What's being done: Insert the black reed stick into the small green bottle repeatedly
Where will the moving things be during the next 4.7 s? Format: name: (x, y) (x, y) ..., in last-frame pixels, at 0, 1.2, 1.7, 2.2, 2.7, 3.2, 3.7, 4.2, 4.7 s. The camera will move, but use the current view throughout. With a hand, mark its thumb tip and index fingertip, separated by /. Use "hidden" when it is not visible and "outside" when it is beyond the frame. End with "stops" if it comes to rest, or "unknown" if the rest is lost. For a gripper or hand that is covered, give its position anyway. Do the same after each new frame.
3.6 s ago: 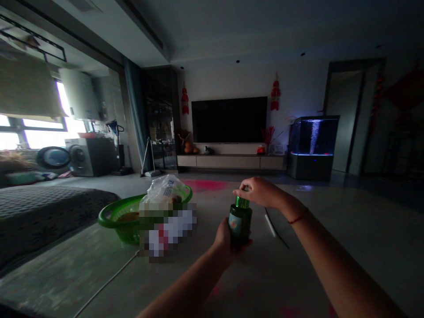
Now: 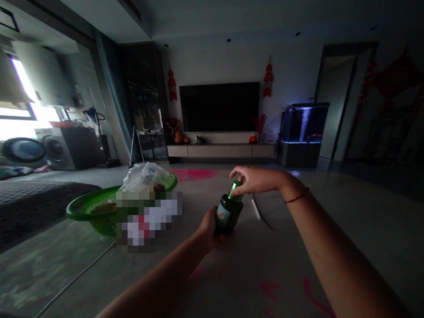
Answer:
right hand: (232, 195)/(229, 179) (232, 186)/(234, 181) (241, 194)/(234, 186) (231, 184)/(242, 191) (241, 194)/(235, 187) (236, 190)/(238, 191) (238, 193)/(236, 185) (231, 193)/(235, 187) (229, 186)/(238, 191)

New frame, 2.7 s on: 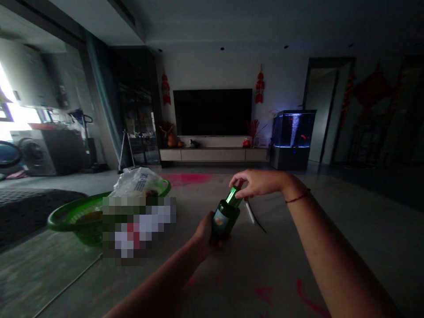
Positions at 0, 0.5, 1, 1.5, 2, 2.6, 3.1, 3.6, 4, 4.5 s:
right hand: (236, 198)/(229, 191) (230, 195)/(233, 195) (232, 198)/(230, 189) (226, 198)/(229, 192) (223, 191)/(233, 195) (238, 204)/(227, 195) (225, 193)/(233, 199) (235, 207)/(226, 196) (224, 189)/(235, 199) (236, 204)/(227, 189)

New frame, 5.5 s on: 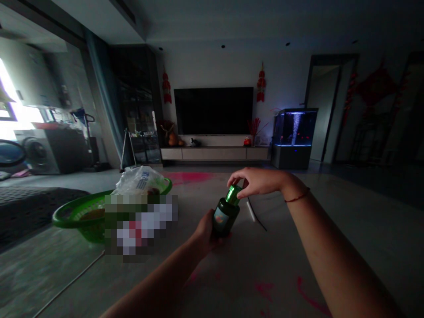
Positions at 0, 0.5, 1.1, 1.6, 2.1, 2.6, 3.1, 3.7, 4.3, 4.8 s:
right hand: (238, 198)/(227, 190) (227, 189)/(232, 192) (236, 202)/(227, 187) (234, 196)/(229, 186) (234, 201)/(228, 181) (233, 196)/(230, 188) (228, 189)/(232, 194) (242, 201)/(228, 193) (230, 192)/(234, 192) (242, 203)/(228, 193)

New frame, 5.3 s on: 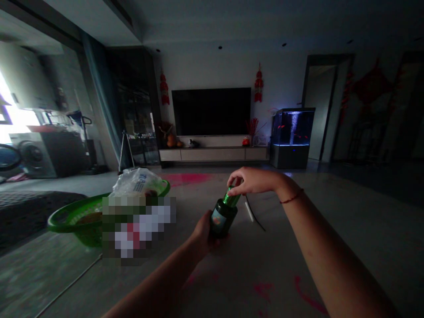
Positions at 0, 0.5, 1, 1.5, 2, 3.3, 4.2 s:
shiny green bottle cap: (231, 196) (236, 191) (259, 189) (266, 203) (272, 205) hidden (291, 204)
right hand: (228, 197)/(227, 192) (238, 193)/(232, 186) (260, 188)/(257, 185) (265, 201)/(265, 200) (274, 204)/(272, 202) unknown

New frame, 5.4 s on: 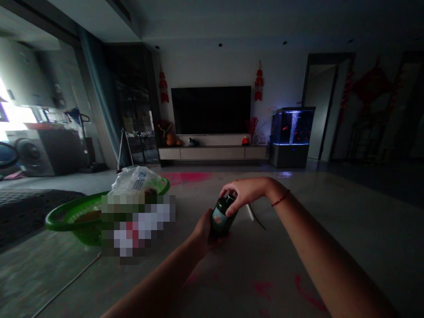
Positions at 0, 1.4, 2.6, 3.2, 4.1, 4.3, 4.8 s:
small green bottle: (223, 216) (234, 197) (236, 200) stops
short white stick: (250, 213) (250, 213) hidden (243, 178) (234, 184) stops
left hand: (214, 211)/(225, 217) (209, 208)/(214, 207) (213, 211)/(218, 210) stops
right hand: (229, 216)/(220, 199) (226, 192)/(239, 189) unknown

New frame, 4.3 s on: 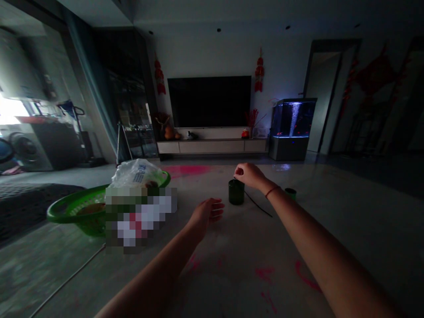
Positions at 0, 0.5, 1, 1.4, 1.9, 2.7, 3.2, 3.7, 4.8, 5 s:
thin black reed stick: (257, 205) (257, 205) (257, 205) (257, 205) (257, 205) (257, 205) (257, 205) (257, 205) (245, 163) (245, 160)
right hand: (235, 176)/(236, 176) (236, 176)/(236, 176) (235, 178)/(234, 177) (235, 178)/(234, 178) (235, 177)/(234, 177) (235, 176)/(234, 177) (236, 177)/(235, 178) (248, 186)/(250, 189) (247, 165)/(245, 166) (246, 162)/(243, 160)

